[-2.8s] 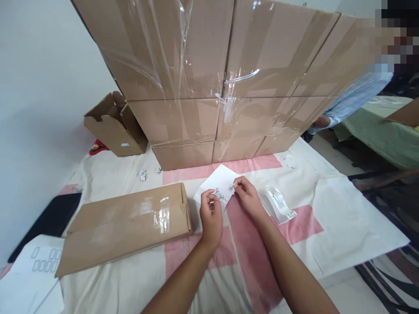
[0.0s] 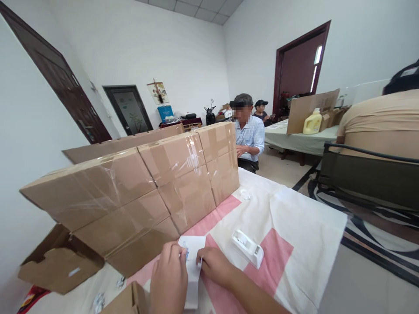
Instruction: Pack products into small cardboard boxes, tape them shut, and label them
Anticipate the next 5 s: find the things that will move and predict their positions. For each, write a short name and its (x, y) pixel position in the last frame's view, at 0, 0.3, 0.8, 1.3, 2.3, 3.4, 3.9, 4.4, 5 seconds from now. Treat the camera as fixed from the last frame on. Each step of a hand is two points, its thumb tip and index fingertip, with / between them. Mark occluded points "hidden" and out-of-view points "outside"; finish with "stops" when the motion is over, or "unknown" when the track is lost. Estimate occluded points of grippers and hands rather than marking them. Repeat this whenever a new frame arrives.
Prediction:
white sheet with dark markings: (192, 264) (187, 261) (184, 264) (193, 278) (199, 284) (179, 294) (178, 289) stops
left hand: (183, 251)/(185, 257) (174, 256)/(177, 260) (184, 253)/(188, 258) (181, 252)/(183, 255) (191, 258)/(192, 261) (166, 313)/(162, 307) (178, 299)/(182, 297) (177, 296)/(183, 300) (179, 291)/(184, 310)
right hand: (201, 262)/(196, 265) (200, 259)/(195, 257) (192, 262)/(190, 258) (190, 264)/(195, 270) (191, 259)/(194, 260) (188, 275)/(186, 266) (186, 297)/(176, 282) (183, 290)/(184, 296) (186, 283)/(185, 289)

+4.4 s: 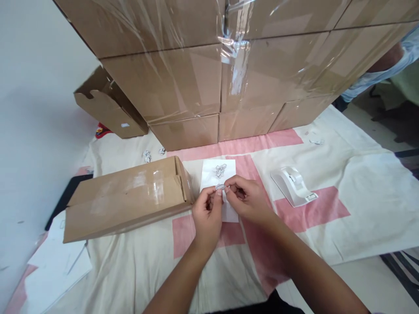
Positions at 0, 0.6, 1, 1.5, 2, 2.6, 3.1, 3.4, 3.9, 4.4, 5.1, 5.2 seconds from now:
left hand: (220, 190)/(222, 194) (221, 187)/(221, 200) (223, 188)/(219, 199) (222, 189)/(224, 197) (223, 194)/(225, 186) (220, 193)/(224, 191) (217, 193)/(222, 197) (216, 192)/(220, 197) (214, 191)/(218, 197) stops
right hand: (226, 189)/(226, 194) (227, 184)/(224, 188) (227, 182)/(223, 186) (237, 174)/(234, 176) (229, 191)/(226, 194) (225, 193)/(225, 197) (226, 193)/(225, 198) (225, 194)/(224, 199) (222, 193)/(223, 198) (222, 190)/(223, 197) (218, 193)/(216, 190) (219, 193)/(216, 190)

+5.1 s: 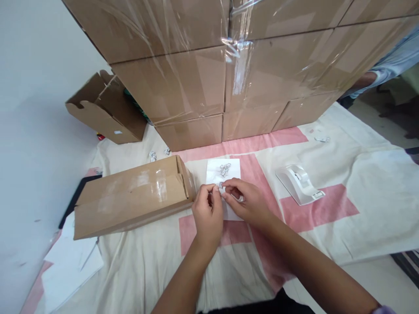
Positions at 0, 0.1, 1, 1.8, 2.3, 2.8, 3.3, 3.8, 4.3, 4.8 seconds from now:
white sheet with dark markings: (224, 183) (224, 184) (223, 184) (225, 185) (225, 185) (226, 195) (224, 195) (219, 200) (221, 200) (225, 196)
left hand: (216, 189)/(219, 193) (218, 189)/(221, 193) (221, 191)/(223, 197) (219, 193)/(222, 199) (217, 194)/(221, 201) (215, 189)/(217, 198) (211, 186)/(214, 194) (209, 188)/(213, 195) (216, 189)/(220, 195) (224, 191)/(220, 185)
right hand: (224, 192)/(222, 189) (225, 192)/(222, 189) (228, 185)/(228, 192) (229, 183)/(231, 193) (238, 170)/(236, 171) (228, 192)/(229, 195) (229, 201)/(227, 207) (230, 208)/(226, 209) (236, 197)/(235, 191) (236, 191)/(235, 186)

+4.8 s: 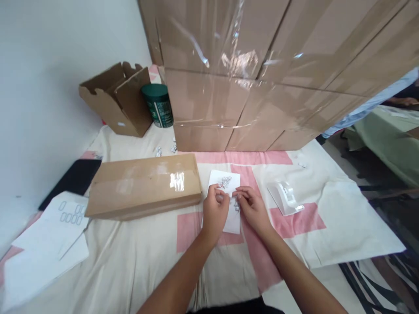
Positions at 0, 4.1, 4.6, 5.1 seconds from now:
white sheet with dark markings: (226, 199) (226, 188) (231, 202) (230, 201)
right hand: (237, 195)/(236, 191) (238, 195)/(230, 192) (244, 192)/(235, 188) (243, 197)/(239, 198)

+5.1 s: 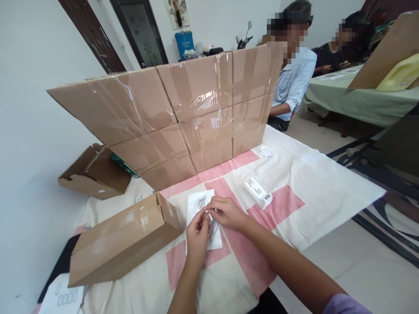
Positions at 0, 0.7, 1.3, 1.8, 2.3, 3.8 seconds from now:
white sheet with dark markings: (204, 218) (205, 218) (206, 214) (206, 213) (205, 213) (207, 207)
long closed cardboard box: (124, 237) (124, 237) (124, 237) (124, 237) (124, 237) (133, 232)
left hand: (208, 215)/(204, 206) (199, 215)/(193, 205) (199, 218)/(195, 208) (200, 218)/(199, 209) (197, 216)/(197, 209) (98, 238)/(89, 235)
right hand: (210, 211)/(207, 213) (211, 204)/(212, 204) (224, 195)/(222, 200) (223, 198)/(220, 200) (214, 196)/(213, 199) (178, 213)/(175, 199)

